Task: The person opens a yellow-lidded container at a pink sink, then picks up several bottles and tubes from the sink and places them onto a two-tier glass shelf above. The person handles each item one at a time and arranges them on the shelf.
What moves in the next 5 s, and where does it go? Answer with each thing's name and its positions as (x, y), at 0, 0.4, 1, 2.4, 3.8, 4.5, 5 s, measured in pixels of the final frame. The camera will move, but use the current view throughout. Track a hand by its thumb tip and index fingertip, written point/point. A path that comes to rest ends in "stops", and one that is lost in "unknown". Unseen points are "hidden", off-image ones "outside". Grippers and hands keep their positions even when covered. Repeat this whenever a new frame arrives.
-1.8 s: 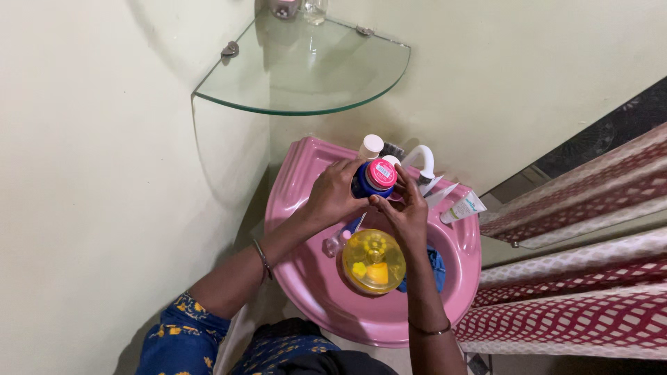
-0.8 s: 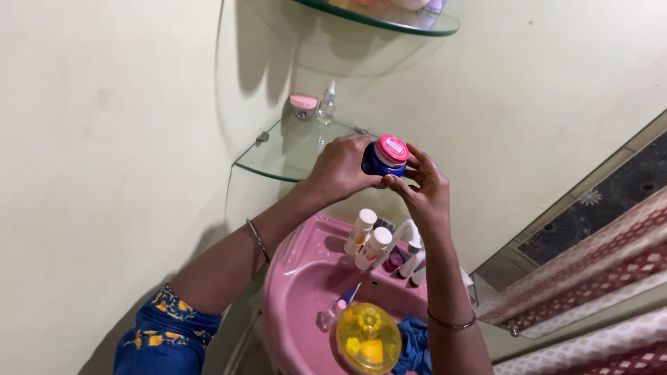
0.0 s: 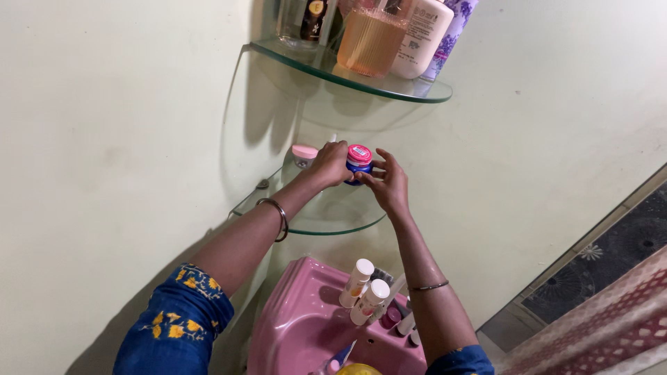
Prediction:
blue Nivea jar with pink lid: (357, 165) (351, 161) (350, 164) (351, 177) (359, 198) (359, 198) hidden
left hand: (353, 178)/(344, 155) (348, 173)/(339, 156) (342, 164)/(336, 154) (337, 169)/(336, 167) (410, 303)/(420, 282) outside outside
right hand: (357, 175)/(379, 149) (349, 170)/(370, 144) (348, 173)/(370, 147) (353, 189)/(376, 159) (435, 296)/(438, 276) outside outside

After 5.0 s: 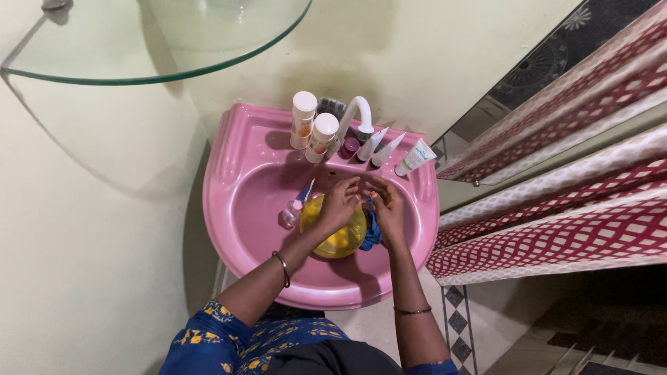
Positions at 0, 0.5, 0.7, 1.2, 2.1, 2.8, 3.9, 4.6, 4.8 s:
small maroon jar: (349, 147) (349, 147) (349, 147) (349, 147) (353, 155) (350, 159) (353, 166) (347, 154) (341, 149)
left hand: (356, 197)/(358, 177) (349, 180)/(335, 155) (352, 176)/(334, 150) (354, 173)/(337, 148) (345, 161)/(344, 146) (351, 172)/(343, 152) (346, 179)/(347, 158) (342, 165)/(341, 143) (338, 159)/(335, 134)
right hand: (373, 194)/(373, 179) (353, 180)/(353, 165) (350, 176)/(350, 162) (352, 173)/(353, 158) (354, 175)/(355, 163) (350, 180)/(352, 166) (353, 180)/(357, 166) (351, 165)/(355, 147) (348, 160)/(351, 140)

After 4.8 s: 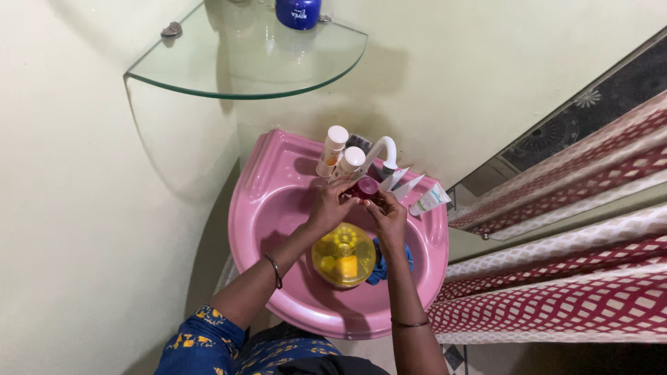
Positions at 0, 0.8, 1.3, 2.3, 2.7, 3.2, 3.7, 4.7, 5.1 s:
small maroon jar: (366, 187) (347, 134) outside outside outside outside outside outside outside
left hand: (358, 200)/(358, 179) (349, 151)/(346, 127) (327, 31)/outside outside outside outside outside outside outside
right hand: (366, 202)/(371, 186) (358, 150)/(361, 129) (337, 33)/(342, 5) outside outside outside outside outside outside

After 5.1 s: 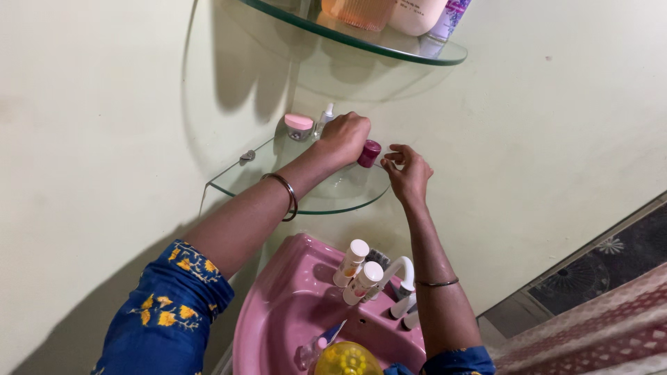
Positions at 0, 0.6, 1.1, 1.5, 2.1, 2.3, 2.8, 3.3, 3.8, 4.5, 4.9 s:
clear bottle with pink cap: (311, 352) (311, 352) (311, 352) (311, 352) (311, 352) (311, 352) outside outside outside outside outside
left hand: (358, 142)/(356, 140) (397, 205)/(404, 204) (407, 317)/(415, 305) outside outside outside outside outside outside outside outside
right hand: (382, 161)/(391, 149) (402, 206)/(408, 194) (414, 311)/(419, 296) outside/(394, 372) outside outside outside outside outside outside outside

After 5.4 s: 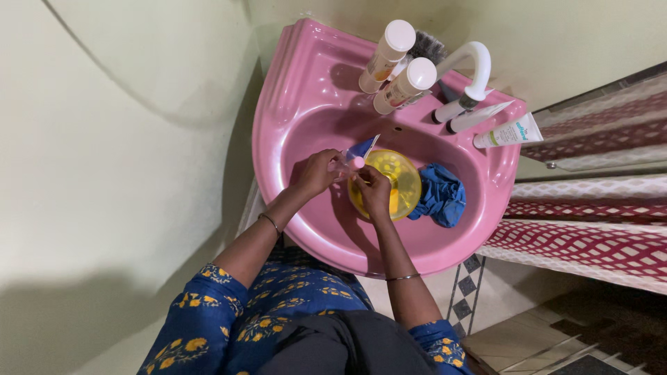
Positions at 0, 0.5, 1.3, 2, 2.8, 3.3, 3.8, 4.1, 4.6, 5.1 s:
clear bottle with pink cap: (346, 170) (350, 163) (355, 139) (401, 80) hidden hidden hidden hidden hidden hidden
left hand: (345, 173)/(344, 159) (346, 163)/(345, 150) (352, 144)/(349, 121) (393, 88)/(389, 49) outside unknown
right hand: (353, 176)/(356, 167) (363, 168)/(366, 154) (374, 141)/(377, 124) (427, 75)/(431, 52) outside unknown

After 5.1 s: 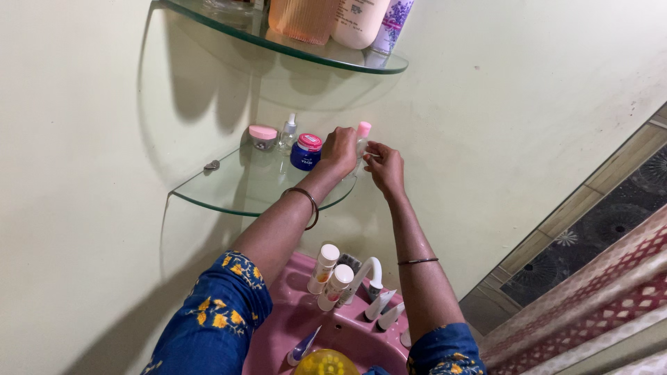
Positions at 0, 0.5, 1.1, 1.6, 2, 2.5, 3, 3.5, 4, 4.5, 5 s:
clear bottle with pink cap: (360, 148) (357, 149) (347, 157) (347, 157) (347, 157) (347, 157) hidden hidden hidden hidden hidden
left hand: (356, 150)/(352, 146) (356, 149)/(348, 148) (373, 158)/(366, 175) (379, 234)/(378, 250) (372, 320)/(384, 327) outside outside outside outside outside outside
right hand: (367, 154)/(370, 142) (373, 162)/(371, 146) (383, 185)/(383, 168) (390, 261)/(391, 239) (396, 360)/(398, 336) outside outside outside outside outside outside

